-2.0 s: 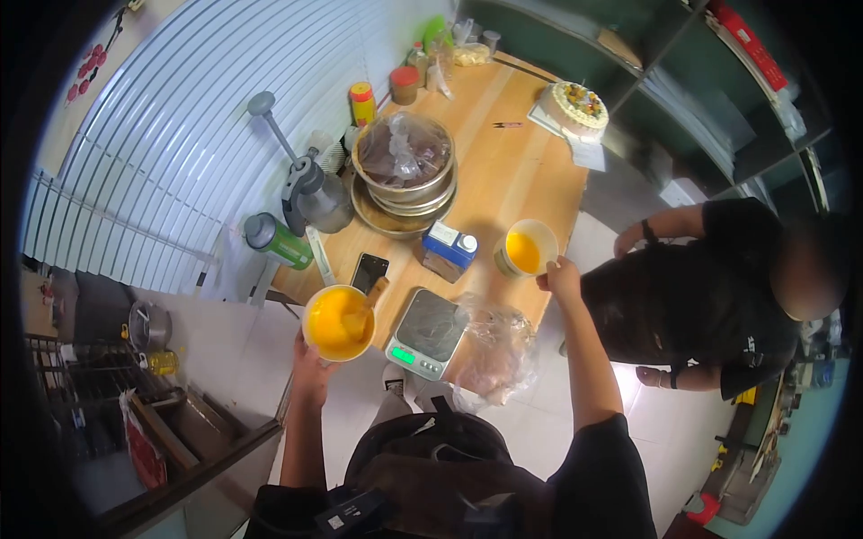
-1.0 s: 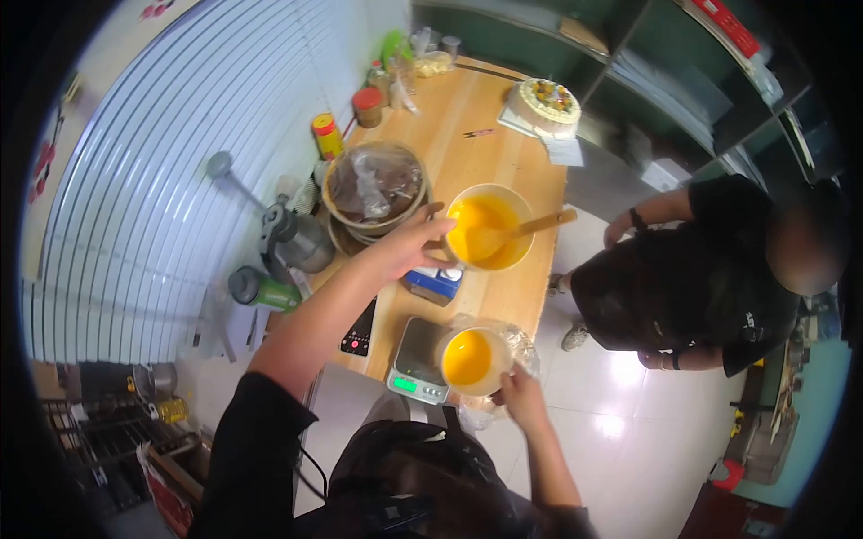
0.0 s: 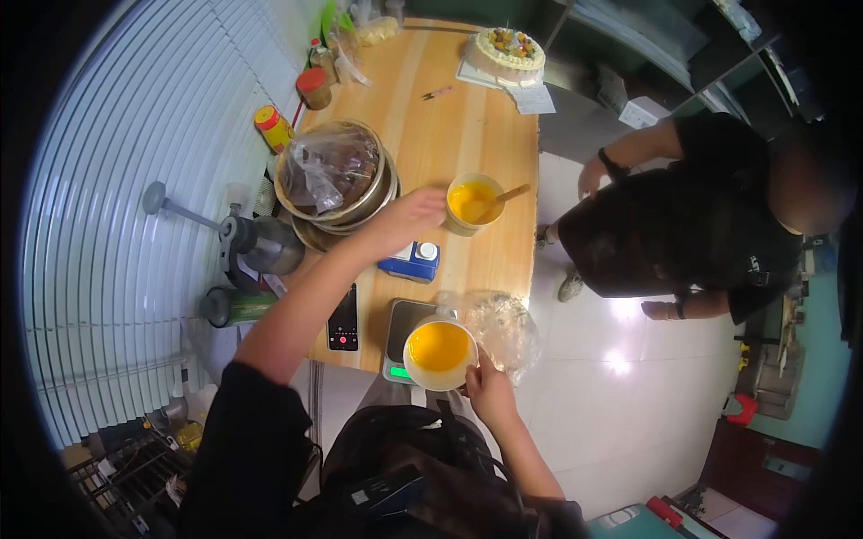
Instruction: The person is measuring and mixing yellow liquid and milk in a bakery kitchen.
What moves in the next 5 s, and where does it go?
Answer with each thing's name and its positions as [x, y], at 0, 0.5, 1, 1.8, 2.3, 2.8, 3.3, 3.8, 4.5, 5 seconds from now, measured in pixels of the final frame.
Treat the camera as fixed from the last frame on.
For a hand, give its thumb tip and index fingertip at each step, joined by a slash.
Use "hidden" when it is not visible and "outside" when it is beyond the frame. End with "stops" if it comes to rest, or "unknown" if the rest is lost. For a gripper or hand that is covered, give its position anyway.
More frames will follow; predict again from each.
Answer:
plastic measuring cup: [440, 352] [424, 355] [420, 356] [397, 338] [421, 337] stops
blue cream carton: [410, 261] [410, 261] [410, 261] [410, 261] [410, 261] [408, 261] [371, 286] [318, 358] [321, 393] [316, 413]
white screw cap: [427, 251] [427, 251] [427, 251] [427, 251] [427, 251] [427, 250] [391, 272] [334, 337] hidden hidden
clear plastic bag: [503, 334] [503, 334] [503, 334] [504, 326] [518, 277] [420, 140] stops
left hand: [438, 218]/[446, 196] [334, 315]/[336, 295] [362, 340]/[364, 323] [365, 342]/[362, 337] [389, 330]/[383, 322] [385, 269]/[385, 238] [343, 301]/[334, 267] [290, 376]/[276, 351] [301, 401]/[287, 366] [296, 398]/[306, 361]
right hand: [469, 370]/[477, 348] [455, 371]/[455, 353] [452, 374]/[460, 350] [464, 315]/[470, 297] [497, 299]/[477, 299] [455, 277]/[464, 268] [438, 380]/[448, 375] [434, 387]/[451, 389] [336, 381]/[370, 378] [371, 450]/[351, 441]

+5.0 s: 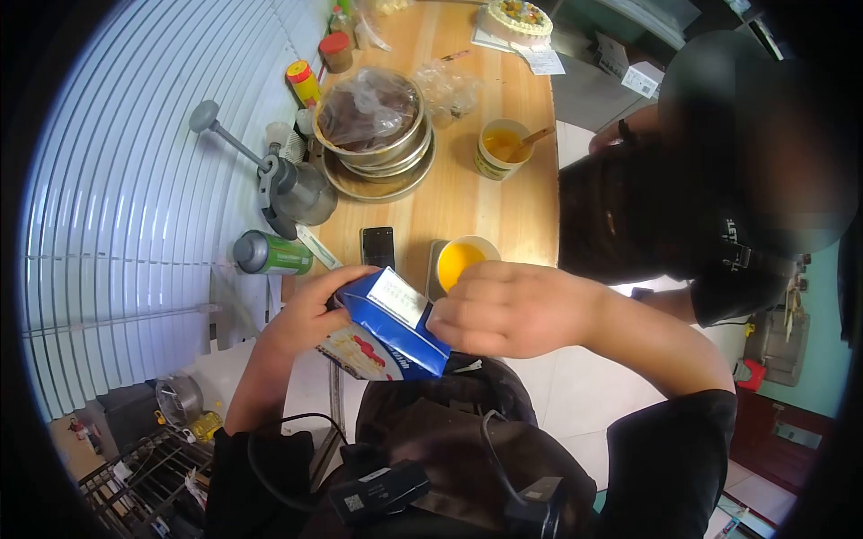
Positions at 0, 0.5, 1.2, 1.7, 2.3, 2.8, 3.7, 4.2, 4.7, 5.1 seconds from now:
blue cream carton: [386, 327] [392, 339] [415, 344] [440, 324] [455, 328] [574, 294] [593, 291] [591, 290] [659, 344] [660, 343]
white screw cap: hidden [495, 323] [570, 371] [538, 296] [527, 291] hidden hidden hidden hidden hidden
left hand: [360, 315]/[374, 271] [384, 307]/[400, 279] [406, 313]/[414, 279] [404, 331]/[396, 289] [410, 364]/[381, 329] [526, 318]/[498, 249] [604, 370]/[580, 223] [588, 378]/[572, 249] [633, 418]/[646, 254] [603, 425]/[640, 268]
right hand: [467, 341]/[449, 327] [502, 339]/[501, 342] [548, 383]/[538, 369] [530, 301]/[534, 284] [523, 297]/[522, 287] [566, 296]/[562, 272] [616, 299]/[575, 289] [614, 325]/[581, 296] [625, 412]/[699, 321] [633, 407]/[701, 332]

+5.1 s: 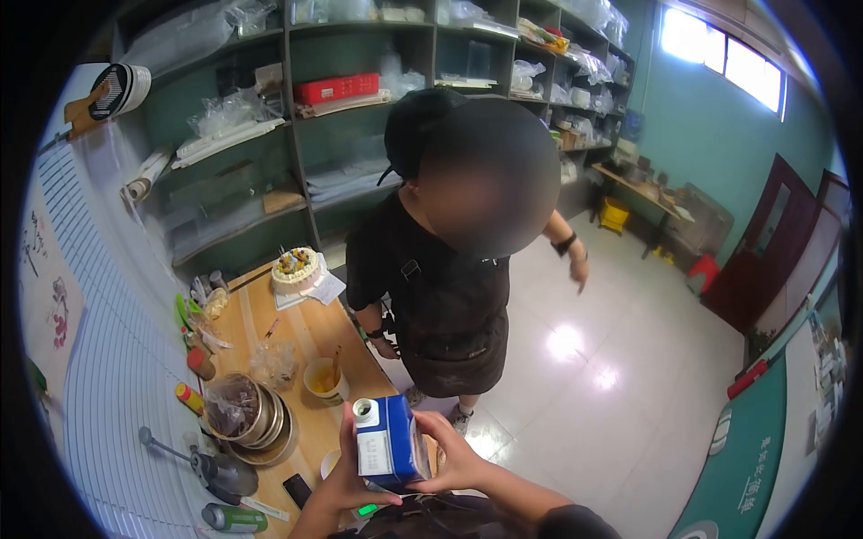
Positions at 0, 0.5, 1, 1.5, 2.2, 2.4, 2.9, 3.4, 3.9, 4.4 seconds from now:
blue cream carton: [390, 441] [374, 441] [367, 453] [360, 450] [423, 435] [431, 427] [417, 429] [410, 436] [401, 438] [398, 438]
left hand: [400, 505]/[351, 414] [390, 496]/[353, 425] [380, 504]/[356, 452] [376, 490]/[356, 457] [350, 467]/[340, 435] [308, 459]/[305, 455] [248, 479]/[270, 483] [236, 532]/[249, 514] outside/[261, 532] [263, 538]/[271, 531]
right hand: [410, 484]/[408, 413] [400, 499]/[411, 413] [397, 497]/[395, 433] [414, 436]/[399, 439] [452, 423]/[424, 431] [462, 416]/[438, 420] [451, 409]/[430, 416] [419, 415]/[425, 406] [405, 417]/[411, 399] [403, 418]/[409, 396]

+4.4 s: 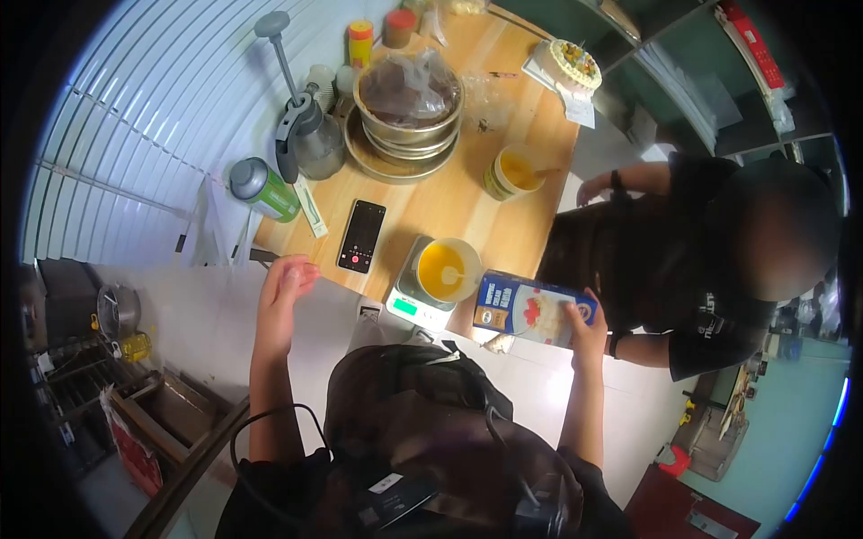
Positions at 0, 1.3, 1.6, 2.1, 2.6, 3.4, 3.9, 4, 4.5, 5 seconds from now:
left hand: [291, 272]/[306, 265] [283, 297]/[290, 297] [286, 309]/[292, 310] [288, 323]/[294, 323] [288, 324]/[293, 323] [291, 323]/[296, 323] [290, 318]/[295, 319] [290, 317]/[295, 318] [294, 319]/[299, 319] [296, 324]/[300, 322]
right hand: [568, 309]/[583, 294] [570, 305]/[594, 285] [569, 305]/[595, 284] [567, 305]/[596, 283] [567, 305]/[595, 283] [575, 305]/[589, 288] [561, 319]/[541, 308] stops

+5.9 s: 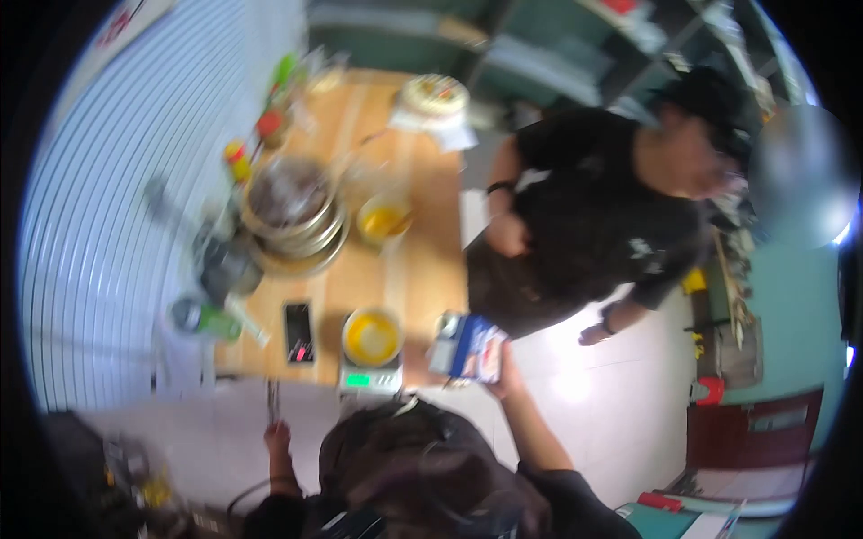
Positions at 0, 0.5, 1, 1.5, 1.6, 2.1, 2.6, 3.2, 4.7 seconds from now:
blue cream carton: [468, 348] [494, 342] [501, 332] [497, 333] [499, 331] [505, 333] [510, 337] [509, 341] [526, 352]
left hand: [281, 418]/[283, 421] [290, 419]/[286, 412] [301, 395]/[298, 390] [303, 394]/[300, 389] [304, 395]/[301, 390] [303, 396]/[300, 392] [305, 405]/[301, 401] [297, 411]/[295, 406] [297, 425]/[295, 421]
right hand: [505, 340]/[479, 334] [531, 344]/[502, 336] [533, 338]/[503, 325] [529, 337]/[496, 324] [531, 336]/[497, 322] [538, 337]/[499, 321] [542, 340]/[500, 325] [539, 345]/[499, 329] [519, 351]/[495, 338]

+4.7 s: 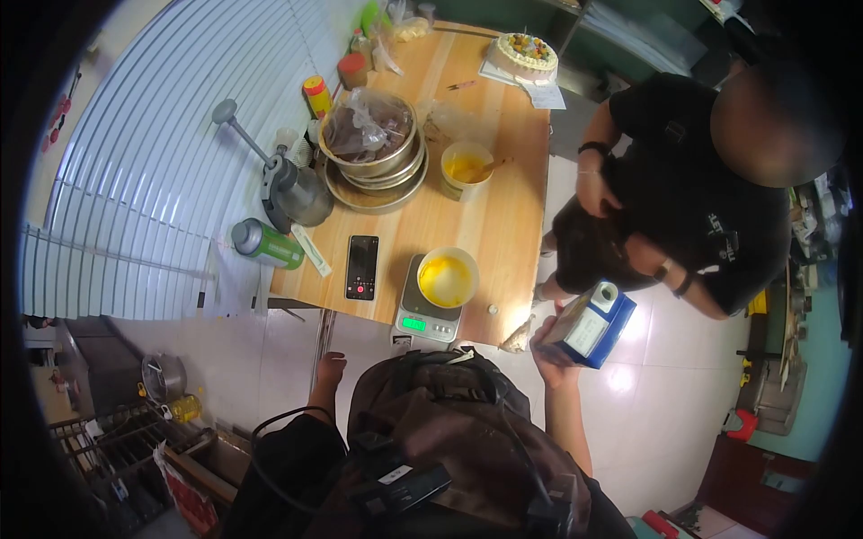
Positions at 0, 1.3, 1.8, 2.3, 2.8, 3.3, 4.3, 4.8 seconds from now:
blue cream carton: [591, 326] [420, 342] [440, 341] [438, 338] [439, 335] [447, 298] [444, 227] [436, 216]
white screw cap: [492, 310] [495, 309] [486, 338] [483, 336] [481, 321] [496, 286] [462, 211] hidden
left hand: [343, 361]/[341, 356] [400, 371]/[398, 310] [411, 367]/[423, 301] [407, 366]/[421, 297] [406, 363]/[421, 292] [412, 322]/[432, 248] [417, 239]/[448, 201] [418, 235]/[443, 196]
right hand: [584, 324]/[563, 305] [494, 311]/[502, 302] [494, 336]/[488, 315] [490, 333]/[480, 308] [479, 332]/[490, 308] [490, 299]/[509, 287] [458, 216]/[474, 210] [437, 191]/[459, 191]

